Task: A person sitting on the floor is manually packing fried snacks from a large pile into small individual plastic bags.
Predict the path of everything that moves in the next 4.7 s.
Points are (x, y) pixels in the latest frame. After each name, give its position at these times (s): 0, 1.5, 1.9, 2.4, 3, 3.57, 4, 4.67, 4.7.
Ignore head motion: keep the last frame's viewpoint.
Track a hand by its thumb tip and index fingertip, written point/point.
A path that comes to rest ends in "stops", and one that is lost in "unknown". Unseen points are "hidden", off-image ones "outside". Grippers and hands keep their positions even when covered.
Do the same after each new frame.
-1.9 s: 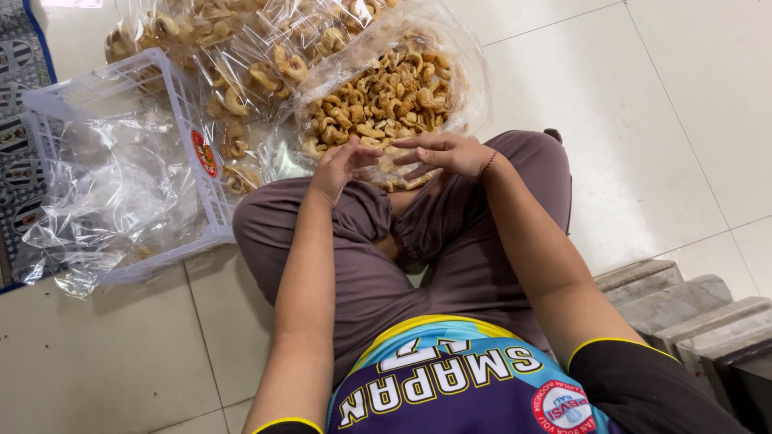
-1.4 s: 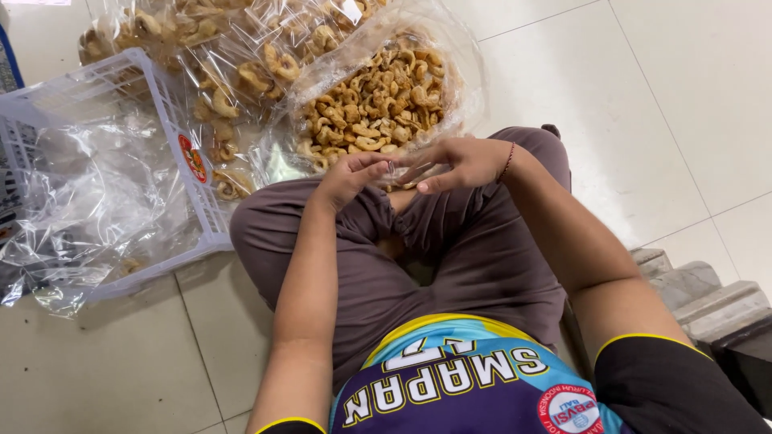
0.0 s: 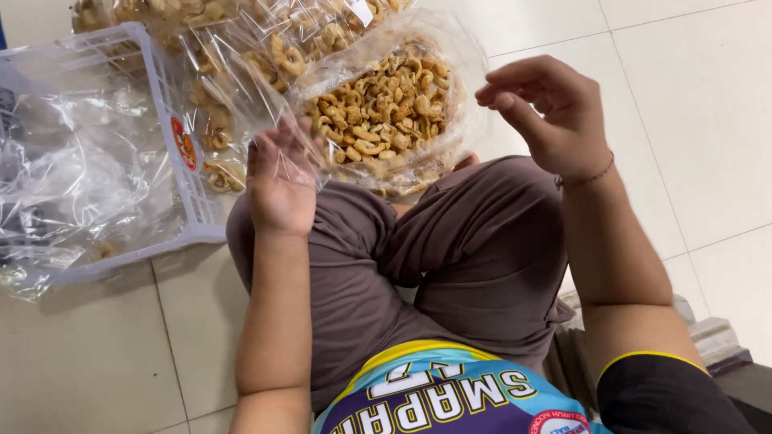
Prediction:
large open plastic bag of fried snacks: (384, 106) (384, 106) (384, 106) (362, 125) (359, 114) stops
small clear plastic bag: (268, 115) (284, 75) (306, 85) (347, 97) (355, 110) (371, 118) (372, 113) (369, 128) (369, 128)
curled golden fried snack: hidden hidden hidden (394, 131) (396, 137) (405, 87) (374, 101) (374, 125) (373, 126)
left hand: (272, 142)/(287, 139) (296, 96)/(299, 97) (305, 98)/(306, 104) (339, 108)/(340, 108) (339, 109)/(343, 108) (353, 119)/(357, 122) (347, 121)/(357, 123) (368, 139)/(368, 128) (371, 142)/(369, 128)
right hand: (489, 104)/(491, 80) (392, 151)/(383, 136) (419, 124)/(417, 113) (386, 150)/(382, 130) (397, 151)/(397, 138) (415, 84)/(414, 72) (387, 116)/(384, 90) (388, 120)/(389, 114) (388, 120)/(389, 115)

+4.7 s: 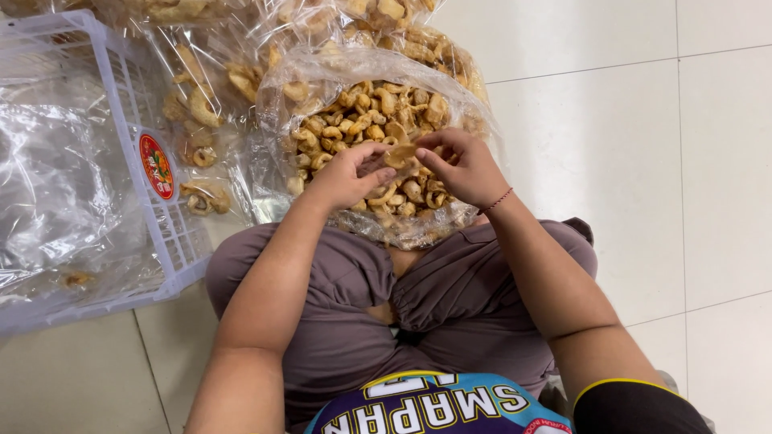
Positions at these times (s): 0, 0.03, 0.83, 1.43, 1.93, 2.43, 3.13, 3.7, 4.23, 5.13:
small clear plastic bag: (393, 159) (393, 159) (369, 119) (362, 132) (356, 122) (355, 125) (383, 147) (380, 148) (373, 152) (381, 130)
curled golden fried snack: (399, 156) (398, 157) (364, 136) (355, 144) (350, 137) (349, 139) (367, 158) (363, 156) (362, 155) (373, 142)
small golden fried snack: hidden hidden hidden hidden (445, 105) (434, 106) (421, 119) (396, 148) (385, 157) (394, 131)
left hand: (391, 173)/(391, 154) (394, 178)/(391, 155) (371, 138)/(369, 129) (373, 156)/(358, 116) (367, 141)/(356, 117) (370, 151)/(358, 113) (380, 182)/(377, 136) (373, 174)/(373, 134) (381, 177)/(377, 135) (371, 114)/(376, 112)
right hand: (416, 155)/(418, 145) (417, 156)/(418, 146) (446, 115)/(442, 116) (466, 145)/(468, 127) (446, 124)/(455, 109) (429, 130)/(437, 123) (421, 115)/(432, 112) (426, 116)/(396, 128) (384, 144)/(385, 133) (406, 132)/(411, 100)

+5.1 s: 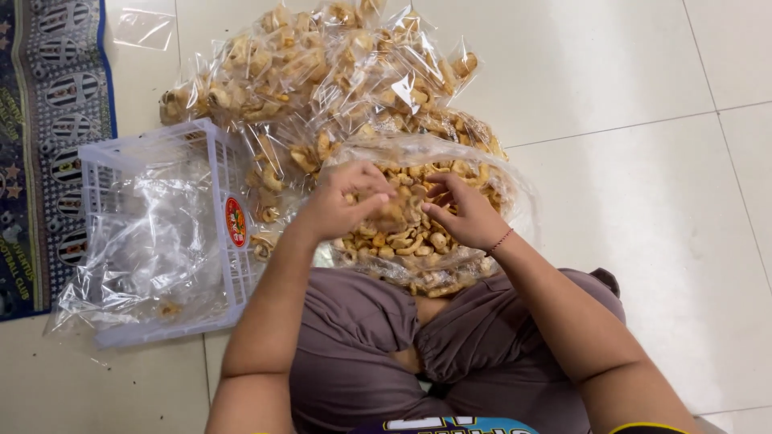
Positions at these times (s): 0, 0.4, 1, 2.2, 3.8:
large open plastic bag of fried snacks: (420, 211) (420, 211) (420, 211) (394, 237) (468, 350)
small clear plastic bag: (393, 207) (398, 65) (387, 75) hidden hidden
left hand: (385, 195)/(390, 194) (391, 68)/(394, 61) (335, 119)/(326, 113) (308, 208)/(317, 213) (369, 257)/(366, 249)
right hand: (423, 207)/(428, 181) (424, 218)/(424, 190) (423, 230)/(425, 208) (479, 171)/(479, 175) (393, 267)/(390, 257)

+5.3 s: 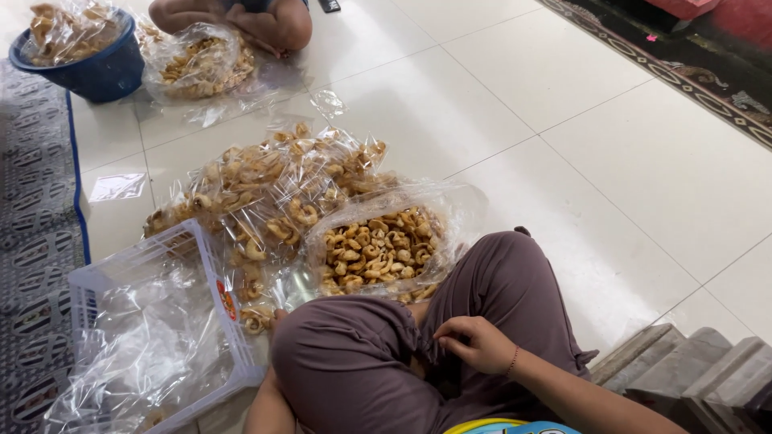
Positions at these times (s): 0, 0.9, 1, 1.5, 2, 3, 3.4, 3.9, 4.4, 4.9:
large open plastic bag of fried snacks: (384, 245) (384, 245) (384, 245) (366, 268) (358, 260) (365, 262) (351, 248) (353, 258) (372, 280) (366, 278)
small clear plastic bag: hidden (270, 331) (246, 327) (365, 314) (301, 244) (311, 265) (305, 261) (314, 271) (350, 308) (384, 329)
right hand: (443, 344)/(438, 341) (415, 328)/(413, 325) (415, 316)/(412, 311) (362, 215)/(365, 198) (400, 256)/(391, 215) (371, 353)/(374, 344) (406, 257)/(398, 251) (393, 307)/(388, 311) (414, 300)/(426, 295) (375, 287)/(386, 271)

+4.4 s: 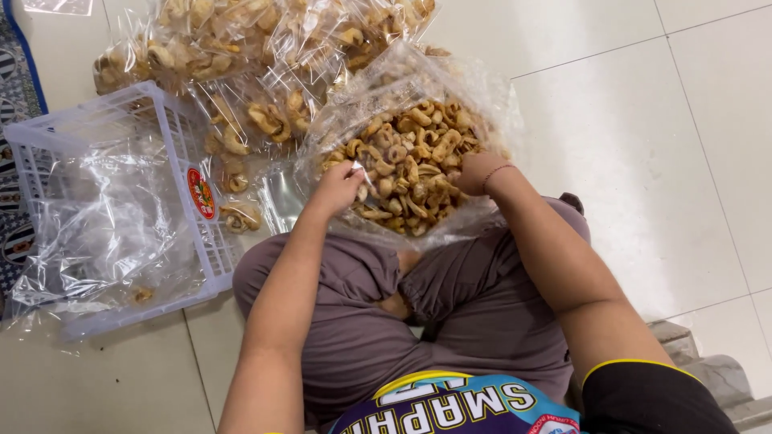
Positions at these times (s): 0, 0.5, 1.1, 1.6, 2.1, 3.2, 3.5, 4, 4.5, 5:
small clear plastic bag: (369, 172) (408, 212) (390, 171) (389, 168) (386, 163) (390, 174) (390, 176) (389, 174) (392, 176) (395, 171)
left hand: (366, 174)/(367, 178) (377, 183)/(376, 172) (361, 168)/(355, 161) (363, 158)/(360, 165) (351, 152)/(353, 167) (384, 178)/(373, 169) (389, 180)/(376, 172) (386, 177)/(371, 169) (389, 179)/(378, 171) (380, 176)/(374, 174)
right hand: (448, 180)/(462, 175) (407, 161)/(424, 139) (422, 149)/(427, 146) (415, 152)/(418, 152) (418, 154)/(418, 145) (401, 168)/(395, 154) (396, 178)/(393, 165) (399, 176)/(393, 164) (399, 180)/(397, 171) (410, 161)/(410, 160)

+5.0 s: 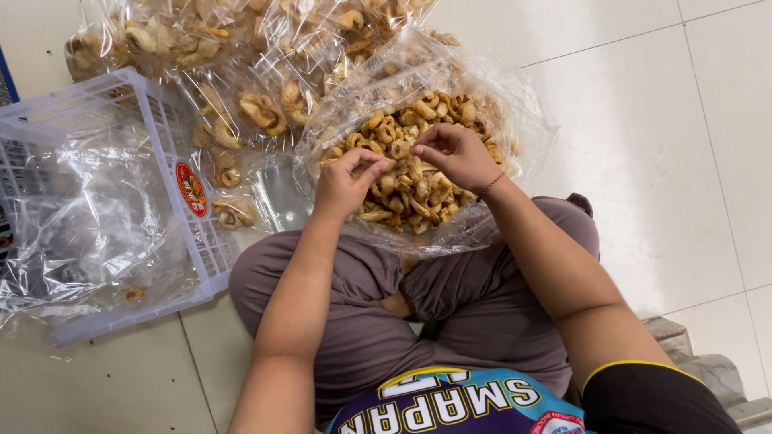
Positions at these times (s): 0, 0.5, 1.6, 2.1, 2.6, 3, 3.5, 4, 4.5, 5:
small clear plastic bag: (399, 160) (399, 156) (389, 151) (383, 142) (398, 188) (378, 148) (334, 124) (374, 135) (391, 140) (391, 144)
long golden fried snack: hidden hidden hidden hidden hidden hidden hidden hidden (452, 98) (426, 119)
left hand: (383, 165)/(377, 163) (376, 163)/(374, 160) (355, 147)/(354, 149) (336, 142)/(335, 143) (386, 182)/(390, 188) (350, 144)/(364, 157) (320, 135)/(332, 137) (348, 142)/(363, 143) (366, 151)/(375, 150) (367, 148)/(376, 153)
right hand: (415, 150)/(414, 149) (420, 161)/(417, 143) (432, 145)/(418, 150) (444, 140)/(425, 145) (411, 193)/(395, 196) (428, 135)/(424, 123) (392, 270)/(374, 236) (448, 140)/(455, 121) (474, 96)/(474, 84) (434, 116)/(443, 104)

